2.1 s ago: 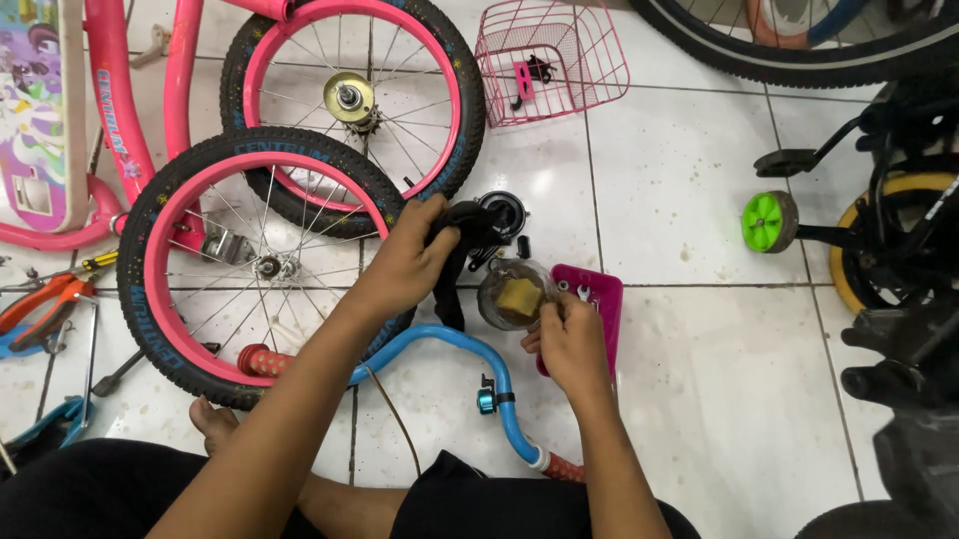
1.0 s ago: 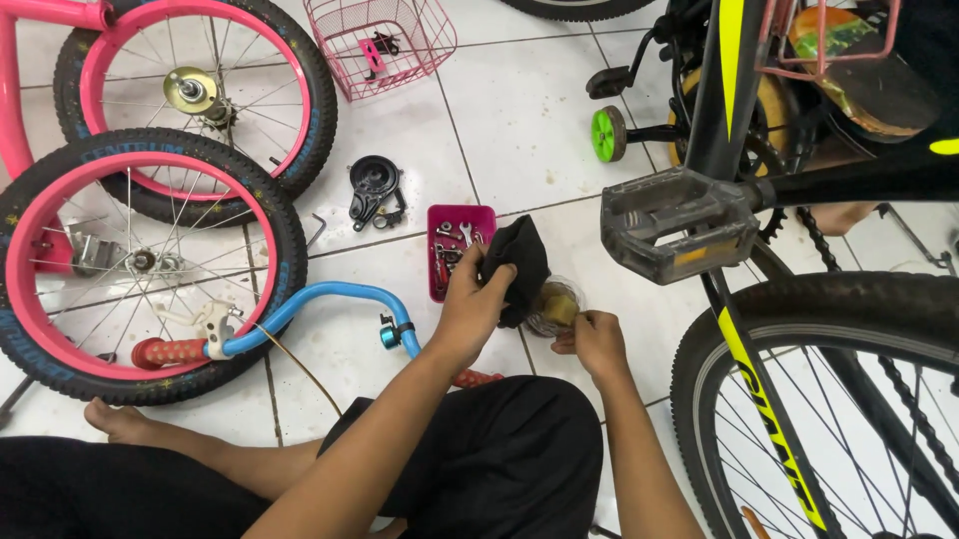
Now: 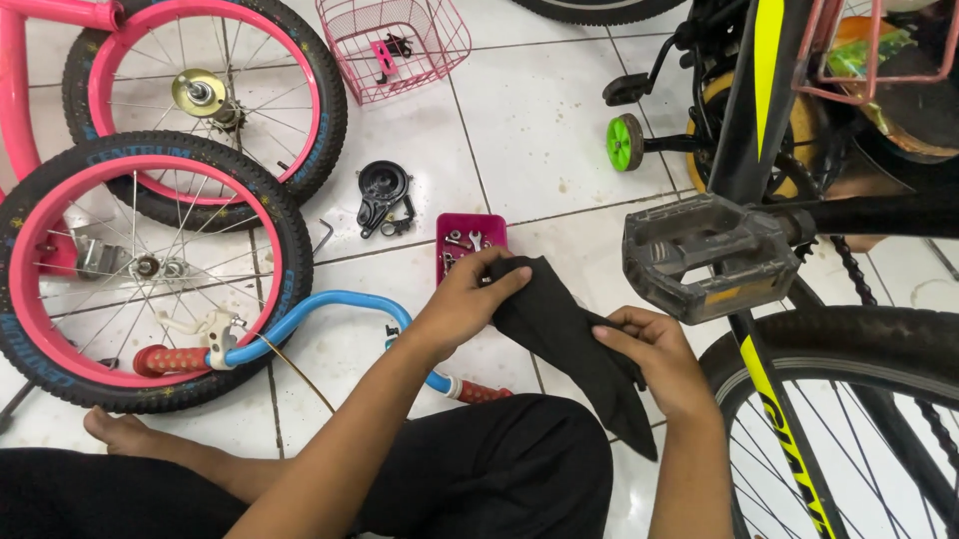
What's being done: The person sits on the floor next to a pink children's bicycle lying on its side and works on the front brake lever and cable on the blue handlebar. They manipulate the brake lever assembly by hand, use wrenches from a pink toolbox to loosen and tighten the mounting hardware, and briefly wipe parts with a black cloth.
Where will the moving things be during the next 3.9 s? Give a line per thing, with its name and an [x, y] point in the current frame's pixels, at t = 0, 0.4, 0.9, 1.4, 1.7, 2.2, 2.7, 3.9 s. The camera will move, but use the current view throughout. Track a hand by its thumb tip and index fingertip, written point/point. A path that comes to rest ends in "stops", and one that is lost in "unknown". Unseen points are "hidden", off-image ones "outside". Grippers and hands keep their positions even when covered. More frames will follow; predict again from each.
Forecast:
black cloth: [569, 341] [575, 316] [537, 292] [562, 334] stops
blue handlebar with red grips and white brake levers: [375, 302] [375, 302] [375, 302] [366, 308] [362, 309] [344, 286] [332, 294] [312, 303]
small red-handled pliers: [450, 289] [450, 289] [450, 289] [450, 289] [450, 289] hidden hidden [373, 301]
left hand: [524, 272]/[523, 277] [534, 293]/[541, 283] [477, 301]/[489, 270] [217, 374]/[220, 338] [226, 390]/[186, 333] [204, 363]/[179, 303] [190, 360]/[177, 293] [177, 346]/[177, 305]
right hand: [600, 331]/[599, 332] [604, 320]/[621, 307] [536, 291]/[537, 269] [377, 328]/[394, 291] [376, 321]/[386, 316] [355, 306]/[360, 299] [450, 286]/[464, 282] [343, 300]/[329, 288]

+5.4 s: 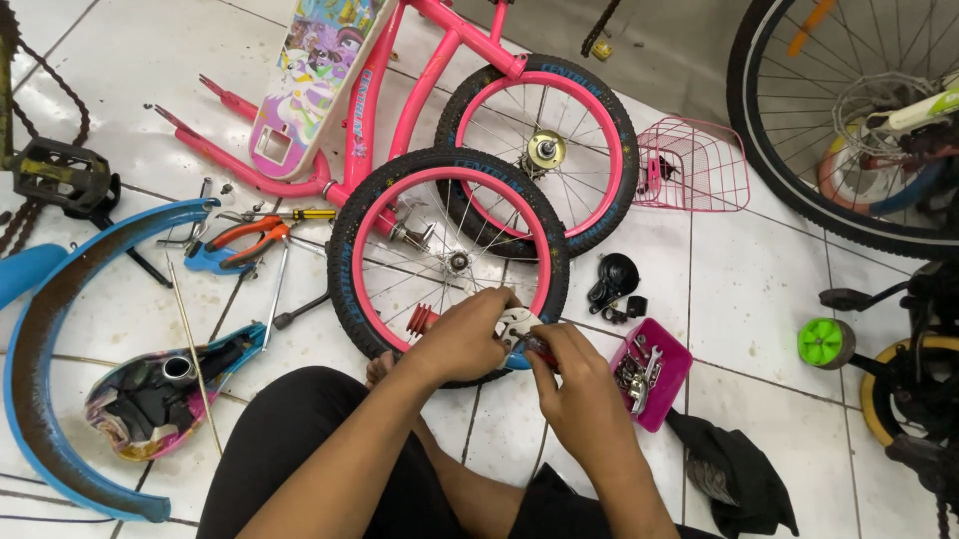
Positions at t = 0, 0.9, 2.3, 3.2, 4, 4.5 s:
blue handlebar with red grips and white brake levers: [518, 359] [583, 355] [590, 361] [589, 366] [597, 373] [586, 364]
right hand: [528, 359]/[531, 334] [515, 350]/[510, 339] [519, 361]/[515, 367] [508, 358]/[514, 366] [523, 355]/[517, 354] [502, 354]/[513, 373]

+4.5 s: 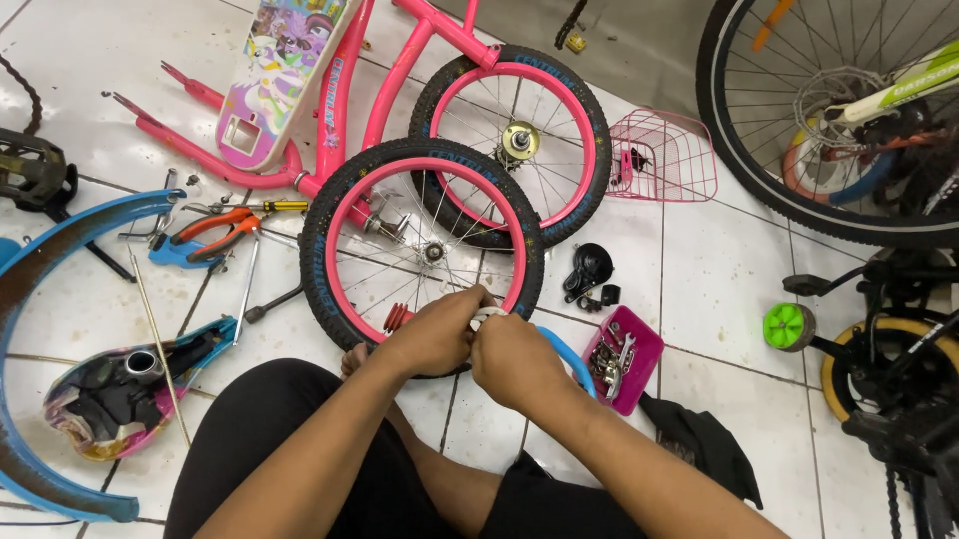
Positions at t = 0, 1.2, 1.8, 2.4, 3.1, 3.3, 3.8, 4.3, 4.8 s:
blue handlebar with red grips and white brake levers: [566, 353] [603, 462] [588, 375] [584, 354] [550, 334] [562, 335] [552, 337] [596, 369] [613, 402]
small red-handled pliers: hidden hidden hidden hidden [570, 345] [555, 364] [557, 369] [549, 365] [564, 365]
left hand: [464, 340]/[488, 313] [469, 340]/[489, 314] [481, 342]/[492, 312] [485, 337]/[503, 314] [480, 338]/[499, 305] [475, 336]/[511, 311] [478, 327]/[500, 300] [490, 323]/[503, 298] [485, 319]/[507, 341]
right hand: [484, 345]/[495, 363] [494, 348]/[501, 362] [509, 335]/[509, 330] [503, 340]/[503, 357] [517, 359]/[562, 346] [523, 375]/[535, 355] [520, 372]/[541, 360] [516, 359]/[530, 344] [529, 359]/[545, 344]

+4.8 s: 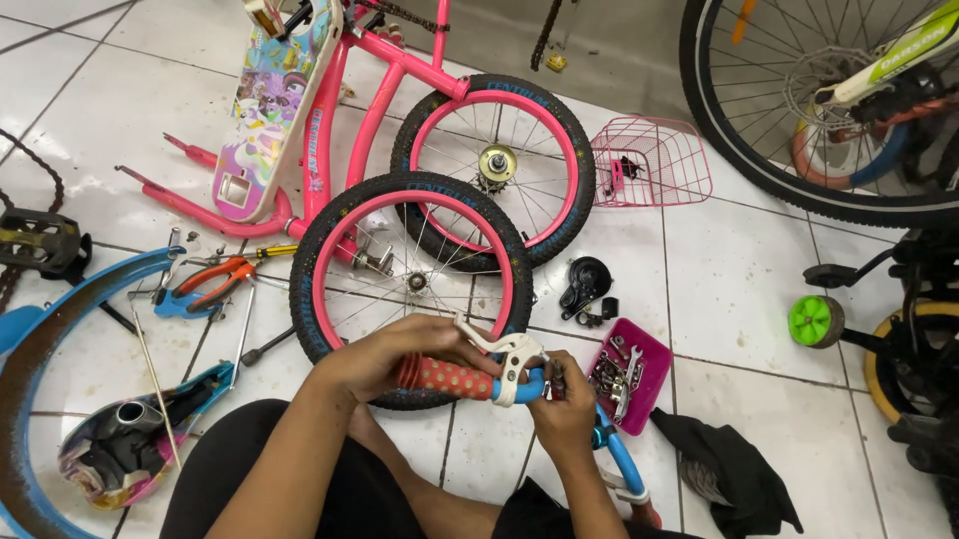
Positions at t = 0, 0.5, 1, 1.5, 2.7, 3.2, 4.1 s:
blue handlebar with red grips and white brake levers: [599, 415] [603, 432] [543, 374] [507, 395] [483, 401] [462, 393] [560, 379]
small red-handled pliers: [554, 380] [543, 382] [562, 399] [539, 391] [502, 384] hidden hidden
left hand: [447, 338]/[478, 359] [441, 396]/[494, 363] stops
right hand: [518, 377]/[532, 360] [512, 400]/[521, 373] [512, 417]/[553, 402] [528, 400]/[521, 378] [496, 396]/[500, 381] [493, 382]/[494, 381] [477, 385]/[488, 399]

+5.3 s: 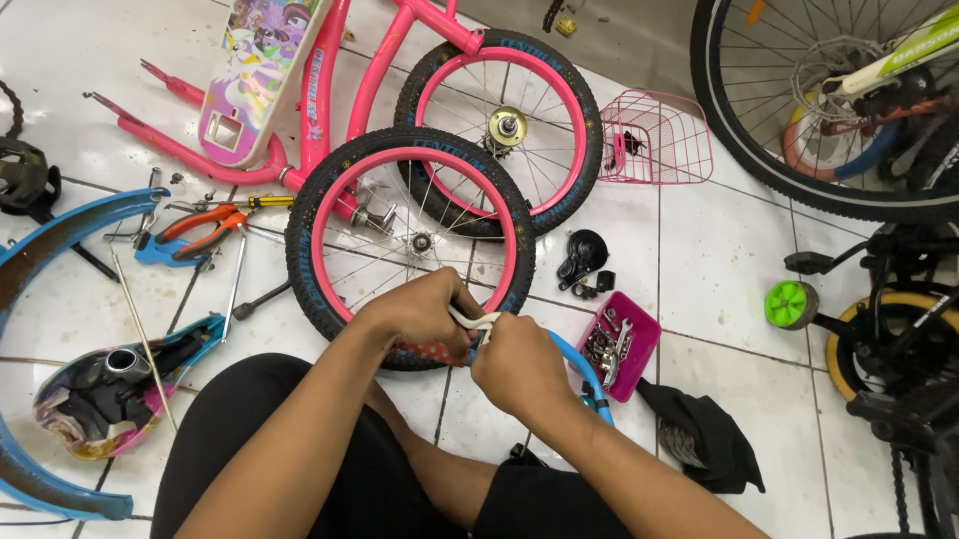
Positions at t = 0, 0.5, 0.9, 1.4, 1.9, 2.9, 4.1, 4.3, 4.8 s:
blue handlebar with red grips and white brake levers: [574, 356] [589, 349] [576, 341] [585, 338] [575, 330] [600, 364] stops
small red-handled pliers: hidden hidden [618, 333] [594, 343] hidden hidden hidden hidden hidden
left hand: [457, 366]/[478, 331] [463, 360]/[480, 335] [461, 326]/[471, 312] [472, 319]/[479, 301] [479, 321]/[484, 307] [464, 347]/[485, 309] [496, 297]/[484, 229] [518, 322]/[492, 251] [507, 360]/[513, 289]
right hand: [498, 343]/[503, 359] [506, 344]/[514, 365] [620, 323]/[605, 331] [591, 350]/[599, 343] [568, 327]/[570, 316] [511, 346]/[531, 344] [508, 332]/[530, 343] stops

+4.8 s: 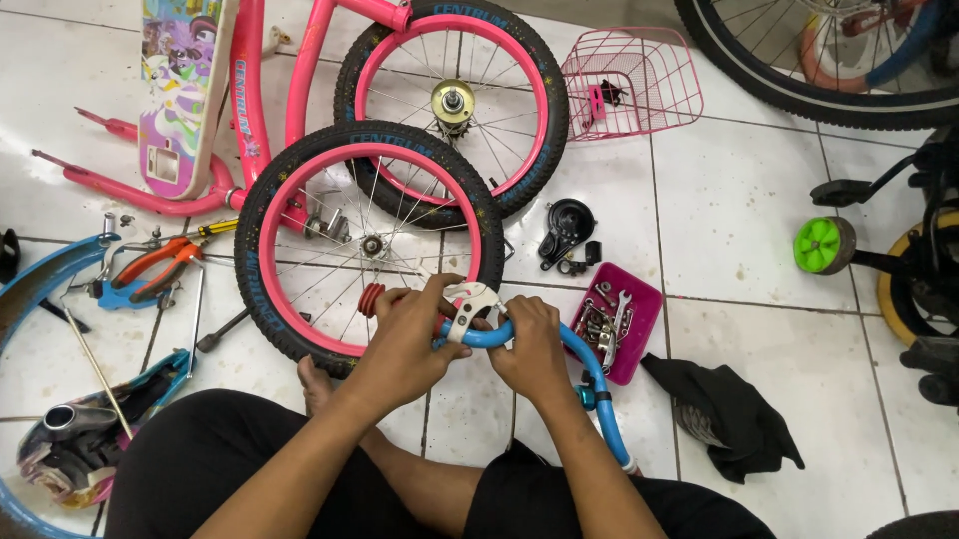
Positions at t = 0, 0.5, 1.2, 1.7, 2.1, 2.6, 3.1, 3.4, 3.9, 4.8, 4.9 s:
blue handlebar with red grips and white brake levers: [572, 341] [532, 319] [561, 341] [528, 354] [469, 399] [466, 398] [465, 399] [469, 399] [495, 400] [473, 409] [475, 407]
left hand: [463, 359]/[459, 282] [462, 353]/[466, 279] [469, 311]/[429, 215] [467, 302]/[475, 284] [455, 312]/[473, 273] [452, 310]/[470, 276] [465, 305]/[467, 275] [465, 319]/[475, 278] [466, 324]/[472, 275] [462, 321]/[463, 280] [462, 326]/[465, 280]
right hand: [472, 321]/[499, 332] [504, 355]/[519, 325] [527, 357]/[542, 337] [507, 352]/[516, 334] [477, 332]/[487, 332] [468, 316]/[472, 299] [488, 301]/[495, 291] [484, 304]/[487, 276] [491, 301]/[487, 274] [614, 325]/[617, 326] [611, 322]/[619, 324]

